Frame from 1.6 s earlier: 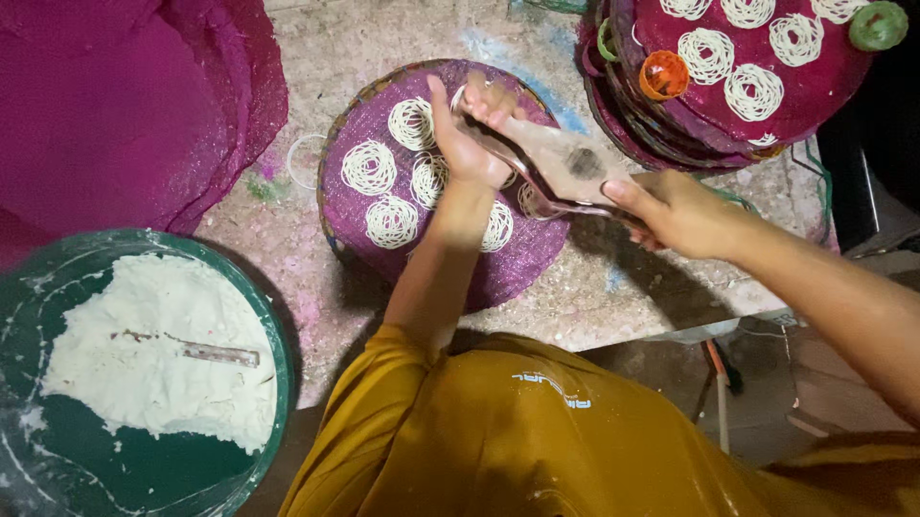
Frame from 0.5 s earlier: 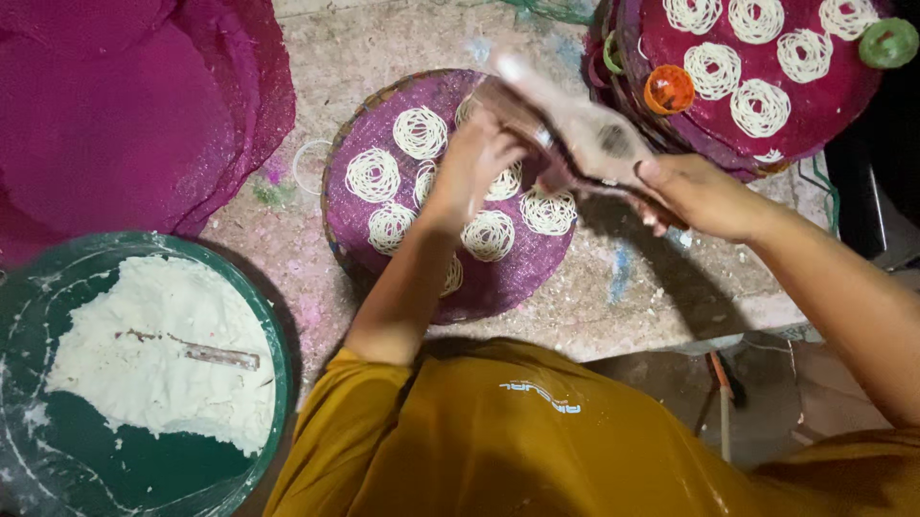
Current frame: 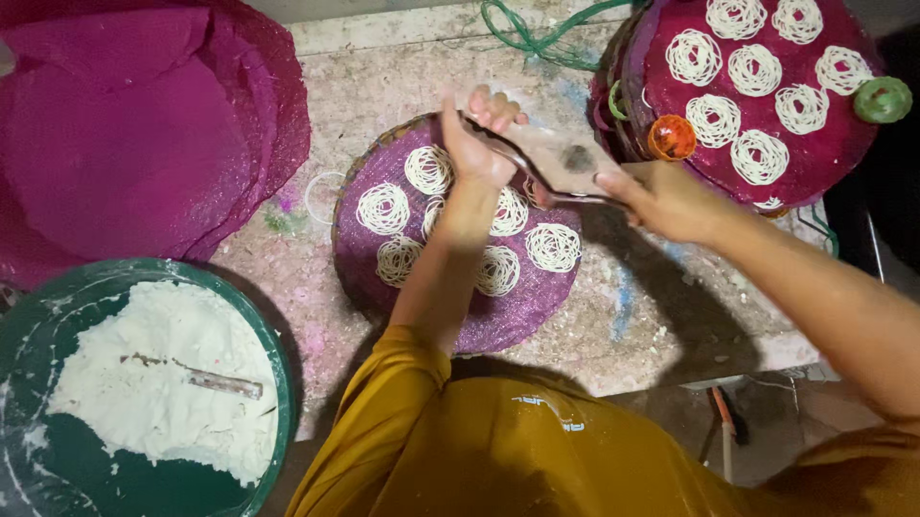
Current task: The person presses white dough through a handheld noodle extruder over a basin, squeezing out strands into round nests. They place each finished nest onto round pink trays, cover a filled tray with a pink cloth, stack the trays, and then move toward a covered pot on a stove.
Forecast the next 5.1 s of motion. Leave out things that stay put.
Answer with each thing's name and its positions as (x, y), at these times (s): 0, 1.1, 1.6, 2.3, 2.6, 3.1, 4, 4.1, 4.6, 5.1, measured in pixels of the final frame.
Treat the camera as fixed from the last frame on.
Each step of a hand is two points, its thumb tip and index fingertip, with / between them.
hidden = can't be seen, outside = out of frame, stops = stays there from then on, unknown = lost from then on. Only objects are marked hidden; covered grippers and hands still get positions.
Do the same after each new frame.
wooden handheld noodle press: (558, 159) (586, 116) (714, 178) (668, 181) (579, 193) (665, 270) (801, 282) (803, 283) (722, 259) outside
round pink mesh cloth: (132, 155) (132, 155) (132, 155) (132, 155) (132, 155) (116, 155) (444, 199) (457, 211) (457, 225) (452, 196)
left hand: (445, 85)/(474, 112) (529, 130)/(540, 132) (551, 210)/(560, 178) (123, 408)/(72, 376) (196, 246)/(175, 216) (224, 193)/(207, 169) (510, 285)/(528, 273) (519, 303)/(539, 288) (534, 364)/(532, 305) outside
right hand: (601, 173)/(613, 191) (631, 146)/(644, 157) (742, 271)/(690, 258) (693, 274)/(636, 262) (596, 272)/(542, 275) (656, 362)/(597, 345) (788, 355)/(710, 317) (793, 357)/(711, 323) (694, 356)/(666, 340) outside/(359, 480)

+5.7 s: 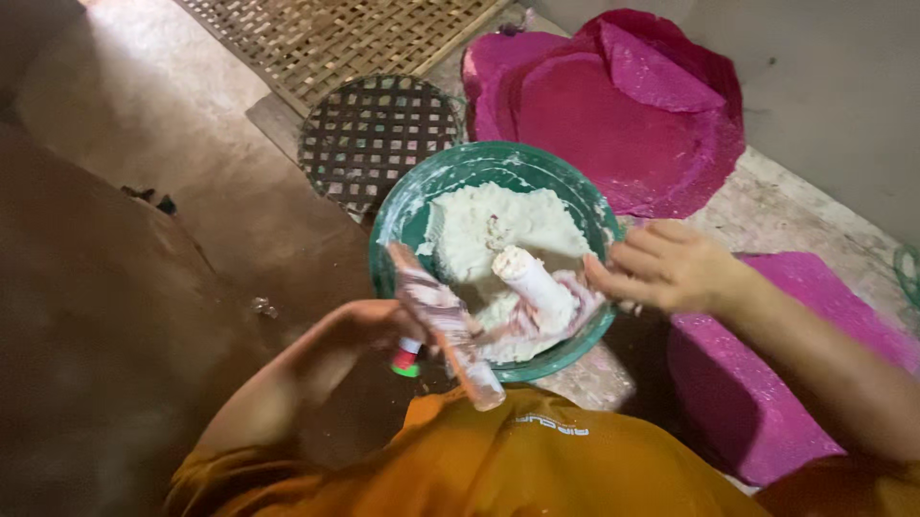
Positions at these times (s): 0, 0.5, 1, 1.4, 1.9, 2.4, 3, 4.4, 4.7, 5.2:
wooden handheld noodle press: (489, 319) (424, 240) (414, 238) (384, 258) (385, 262) (388, 261) (440, 286) (431, 221) (464, 250) (448, 258)
flat narrow dough spatula: hidden hidden hidden (516, 257) (527, 229) (497, 314) (528, 291) (497, 261) (492, 259) (485, 262)
left hand: (414, 334)/(452, 327) (445, 278)/(438, 258) (443, 246)/(418, 212) (411, 262)/(388, 242) (419, 261)/(387, 238) (419, 261)/(387, 238) (479, 307)/(459, 247) (450, 232)/(421, 186) (492, 260)/(458, 200) (471, 288)/(461, 239)
right hand: (615, 278)/(593, 264) (479, 257)/(476, 219) (459, 270)/(417, 251) (526, 280)/(523, 269) (557, 243)/(554, 227) (535, 329)/(511, 312) (571, 297)/(560, 294) (530, 287)/(520, 260) (517, 269)/(514, 258) (555, 244)/(538, 244)

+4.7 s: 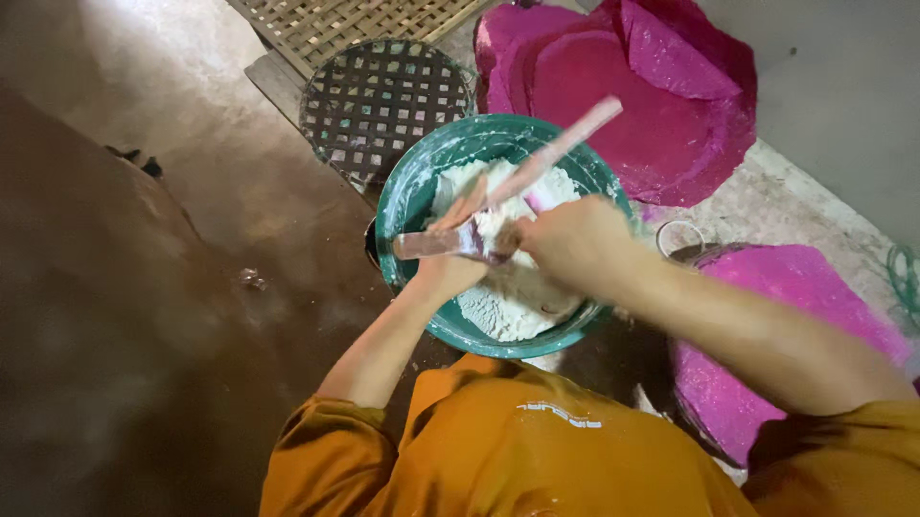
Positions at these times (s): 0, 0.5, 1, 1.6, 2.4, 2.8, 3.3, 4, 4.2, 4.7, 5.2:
wooden handheld noodle press: (482, 227) (463, 234) (456, 228) (444, 202) (401, 140) (688, 293) (788, 392) (854, 440) (832, 409) (823, 388) (823, 383)
flat narrow dough spatula: (510, 237) (507, 239) (518, 230) (476, 183) (530, 241) (524, 239) (517, 238) stops
left hand: (509, 238)/(479, 175) (484, 266)/(477, 215) (483, 245)/(482, 216) (466, 220)/(450, 189) (429, 169)/(427, 153) (606, 347)/(631, 314) (763, 436)/(791, 415) (790, 313)/(835, 300) (759, 291)/(782, 286) (748, 262)/(772, 275) (760, 258)/(790, 271)
right hand: (538, 247)/(534, 237) (585, 223)/(566, 222) (603, 239)/(595, 234) (545, 230)/(518, 181) (550, 264)/(535, 233) (803, 276)/(727, 201) (835, 459)/outside outside/(828, 485) (886, 475)/(824, 499) (869, 443)/(823, 467) (863, 439)/(822, 462)

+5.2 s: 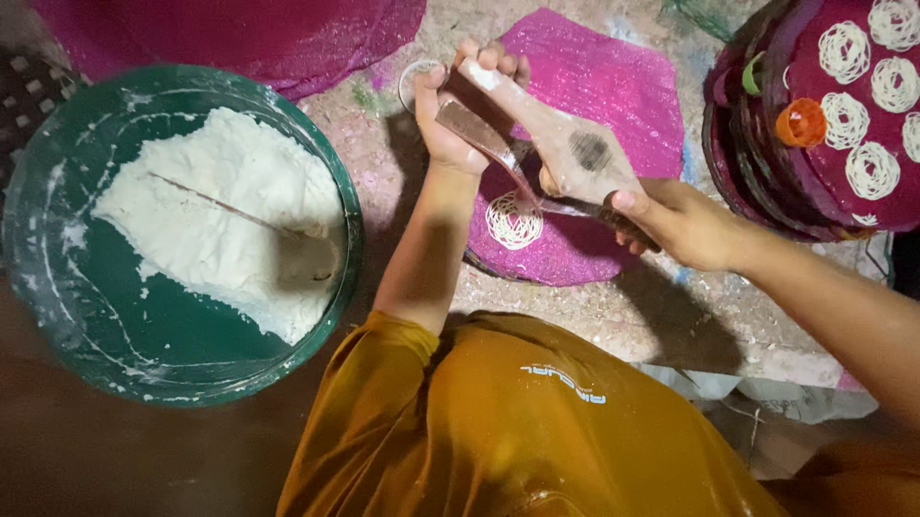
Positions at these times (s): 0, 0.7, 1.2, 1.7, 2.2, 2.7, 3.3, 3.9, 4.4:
wooden handheld noodle press: (568, 161) (591, 139) (533, 111) (510, 97) (507, 86) (520, 68) (528, 47) (507, 43) (532, 21)
left hand: (439, 67)/(473, 63) (484, 224)/(474, 170) (353, 31)/(406, 34) (347, 27)/(389, 43) (354, 15)/(398, 20) (442, 142)/(438, 75) outside outside outside
right hand: (621, 192)/(616, 222) (643, 179)/(616, 199) (591, 130)/(593, 182) (559, 119)/(582, 153) (562, 112)/(576, 138) (565, 96)/(568, 122) (578, 65)/(591, 115) (552, 62)/(571, 106) (575, 42)/(590, 78)

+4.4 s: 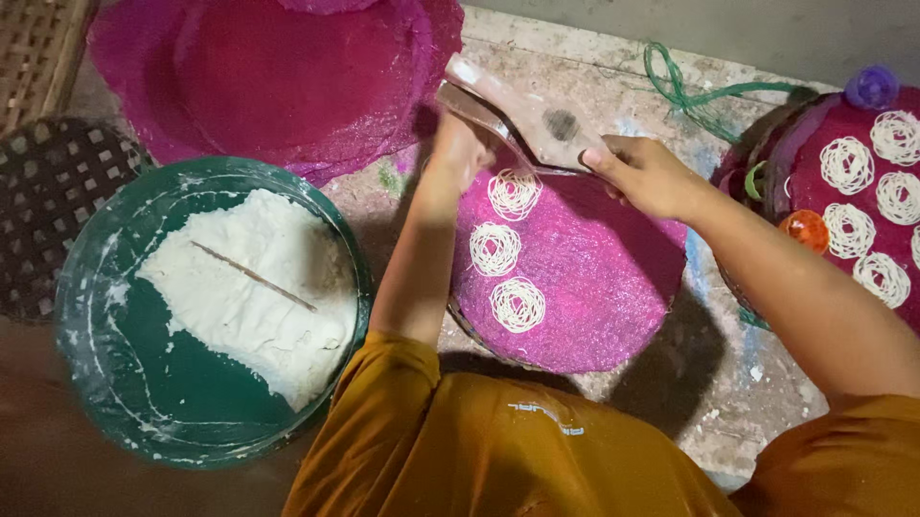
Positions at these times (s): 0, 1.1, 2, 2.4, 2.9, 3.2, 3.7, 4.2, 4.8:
wooden handheld noodle press: (546, 132) (572, 122) (598, 112) (626, 89) (520, 187) (404, 488) (184, 502) (178, 325) (128, 367)
flat narrow dough spatula: (253, 276) (253, 276) (253, 276) (253, 276) (253, 276) (253, 276) (253, 276) (289, 251) (284, 220)
left hand: (460, 77)/(500, 86) (463, 31)/(495, 65) (505, 43)/(546, 65) (544, 74)/(556, 97) (548, 222)/(563, 192) (416, 512)/(419, 473) outside (219, 352)/(215, 350) (175, 359)/(140, 353)
right hand: (584, 154)/(599, 182) (608, 145)/(623, 160) (646, 133)/(664, 165) (658, 118)/(662, 149) (584, 266)/(612, 203) outside/(502, 405) (380, 466)/(388, 416) (254, 284)/(216, 254) (294, 247)/(294, 220)

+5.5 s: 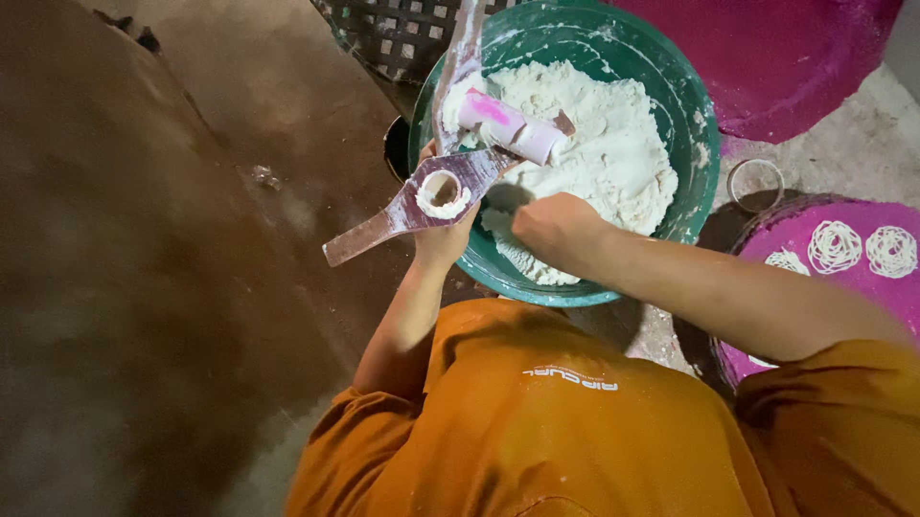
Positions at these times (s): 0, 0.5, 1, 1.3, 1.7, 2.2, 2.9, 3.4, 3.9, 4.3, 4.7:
wooden handheld noodle press: (446, 169) (491, 170) (562, 194) (537, 131) (536, 106) (545, 158) (544, 195) (528, 168) (532, 163) (526, 132) (550, 123)
flat narrow dough spatula: (506, 213) (592, 226) (589, 211) (621, 137) (639, 147) (598, 155) (568, 204) (595, 155) (555, 180) (590, 105) (617, 185)
left hand: (481, 188)/(467, 162) (526, 182)/(502, 122) (589, 218)/(591, 170) (566, 162)/(550, 99) (563, 137)/(553, 85) (568, 161)/(551, 91) (562, 235)/(571, 191) (563, 204)/(557, 156) (560, 199)/(558, 159) (546, 152)/(542, 115) (567, 148)/(549, 61)
right hand: (539, 236)/(544, 238) (676, 250)/(643, 234) (628, 239)/(628, 225) (687, 198)/(680, 157) (658, 193)/(650, 156) (656, 177)/(647, 174) (608, 243)/(607, 223) (691, 181)/(679, 166) (601, 202)/(603, 189) (671, 179)/(662, 144) (640, 215)/(633, 182)

